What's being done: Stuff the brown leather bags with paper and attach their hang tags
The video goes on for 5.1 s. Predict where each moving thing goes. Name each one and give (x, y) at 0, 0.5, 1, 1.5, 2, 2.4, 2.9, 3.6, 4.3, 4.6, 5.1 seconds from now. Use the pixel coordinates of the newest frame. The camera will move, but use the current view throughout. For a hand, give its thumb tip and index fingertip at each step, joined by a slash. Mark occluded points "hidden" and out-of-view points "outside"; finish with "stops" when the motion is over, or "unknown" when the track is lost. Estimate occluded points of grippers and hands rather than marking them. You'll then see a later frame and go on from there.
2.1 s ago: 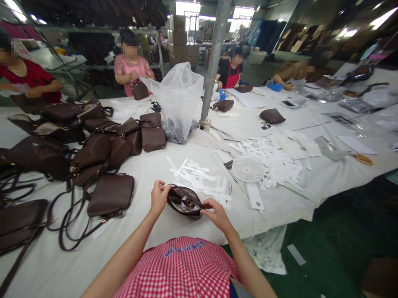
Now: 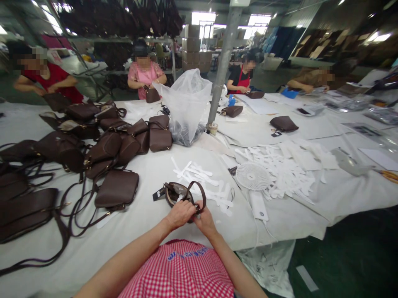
brown leather bag with black hang tag: (182, 197) (178, 200) (185, 208) (188, 213) (194, 211) (195, 211) (198, 211) stops
left hand: (193, 211)/(192, 213) (184, 201)/(185, 204) (167, 195)/(170, 198) (173, 212)/(174, 202) (181, 217)/(184, 212) (180, 222)/(188, 212) (181, 225)/(189, 212) (184, 221)/(189, 214) (186, 220)/(190, 213) (187, 220)/(191, 213) (184, 225)/(192, 213)
right hand: (193, 215)/(193, 207) (193, 213)/(191, 208) (203, 218)/(202, 215) (211, 213)/(205, 196) (181, 217)/(182, 211) (194, 213)/(192, 217) (200, 213)/(199, 217) (198, 213)/(197, 216) (187, 217)/(189, 218) (187, 219)/(190, 220) (194, 221)/(194, 223)

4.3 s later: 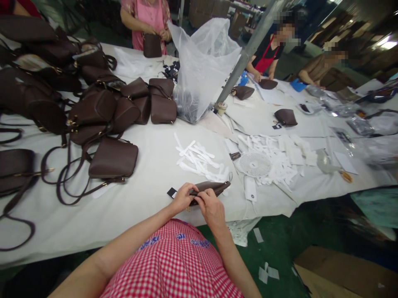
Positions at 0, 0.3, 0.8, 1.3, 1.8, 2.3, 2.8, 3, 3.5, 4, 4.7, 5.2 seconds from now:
brown leather bag with black hang tag: (206, 192) (205, 192) (206, 191) (210, 191) (210, 190) (210, 189) (209, 188) (208, 188) (209, 187) stops
left hand: (192, 198)/(197, 193) (194, 198)/(197, 193) (191, 203)/(199, 193) (191, 203)/(200, 199) (192, 200)/(198, 199) (194, 198)/(203, 195) (193, 198)/(198, 200) (194, 199)/(200, 202) (195, 198)/(200, 200) (194, 197)/(197, 198) (198, 194)/(201, 192) (197, 197)/(200, 194)
right hand: (197, 197)/(197, 197) (195, 198)/(197, 199) (201, 200)/(200, 202) (201, 201)/(198, 203) (210, 202)/(208, 203) (202, 198)/(201, 201) (202, 196)/(202, 198) (203, 195)/(204, 197) (203, 194)/(202, 198) (200, 195)/(199, 195) (202, 197)/(196, 187) (211, 194)/(210, 193)

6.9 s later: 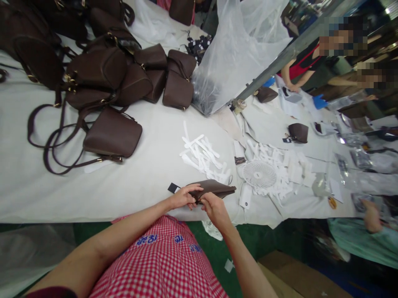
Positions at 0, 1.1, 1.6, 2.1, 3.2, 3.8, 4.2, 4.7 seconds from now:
brown leather bag with black hang tag: (210, 190) (208, 199) (214, 200) (219, 206) (214, 203) (213, 209) (210, 202) (207, 202)
left hand: (197, 202)/(204, 190) (200, 203)/(205, 195) (202, 203)/(204, 198) (205, 199)/(206, 195) (199, 194)/(202, 197) (204, 201)/(204, 202) (203, 193)/(204, 195) (203, 192)/(203, 194)
right hand: (203, 199)/(200, 203) (213, 200)/(214, 191) (227, 197)/(223, 194) (236, 201)/(231, 201) (226, 208)/(225, 207) (215, 201)/(208, 202) (210, 203)/(211, 201) (208, 196)/(208, 194)

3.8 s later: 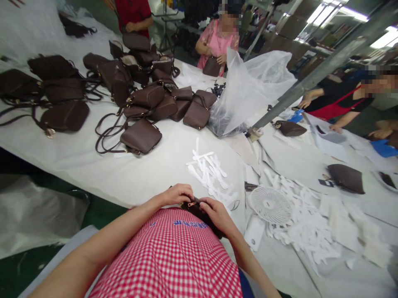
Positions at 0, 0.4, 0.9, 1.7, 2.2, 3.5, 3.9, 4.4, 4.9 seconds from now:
brown leather bag with black hang tag: (200, 212) (199, 207) (197, 206) (205, 213) (204, 211) (204, 213) (202, 213) (204, 216) (209, 213)
left hand: (193, 201)/(193, 203) (195, 196)/(196, 198) (195, 195)/(195, 196) (195, 196)/(198, 195) (192, 200)/(196, 199) (190, 205)/(192, 198) (190, 203)/(193, 200) (196, 210)/(201, 205) (198, 207)/(206, 207)
right hand: (202, 203)/(197, 204) (199, 207)/(201, 206) (199, 199)/(200, 199) (206, 201)/(204, 203) (205, 203)/(196, 201) (202, 200)/(197, 201) (199, 201)/(196, 204) (199, 207)/(195, 212) (217, 225)/(213, 209)

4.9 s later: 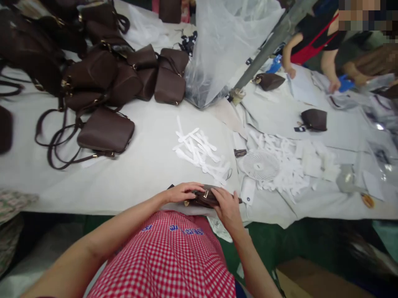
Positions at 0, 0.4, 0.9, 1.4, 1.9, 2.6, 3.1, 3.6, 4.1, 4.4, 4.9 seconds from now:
brown leather bag with black hang tag: (208, 197) (212, 201) (214, 201) (216, 201) (215, 201) (216, 198) stops
left hand: (196, 197)/(205, 193) (199, 193)/(206, 193) (200, 194)/(205, 194) (199, 196)/(204, 194) (197, 195)/(203, 193) (203, 194)/(201, 193) (203, 192)/(200, 192) (203, 192)/(201, 192) (203, 191)/(201, 191) (203, 191)/(201, 191) (201, 194)/(200, 194)
right hand: (218, 204)/(211, 191) (214, 198)/(208, 190) (205, 203)/(203, 203) (200, 198)/(199, 203) (200, 196)/(198, 205) (200, 195)/(200, 199) (202, 192)/(202, 188) (207, 193)/(206, 198) (210, 193)/(209, 194) (207, 201)/(206, 199) (205, 198)/(201, 204)

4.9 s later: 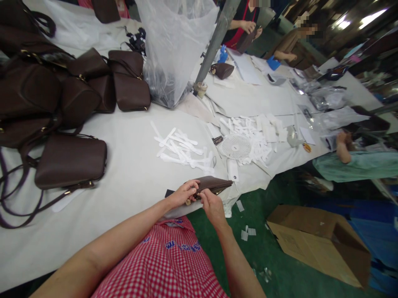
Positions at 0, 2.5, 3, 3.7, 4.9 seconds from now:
brown leather bag with black hang tag: (210, 186) (268, 89) stops
brown leather bag with long strap: (71, 161) (95, 159) (129, 176) (156, 184) (155, 178)
left hand: (198, 190)/(197, 191) (84, 168)/(71, 162) (107, 193)/(120, 190) (121, 176)/(132, 179) unknown

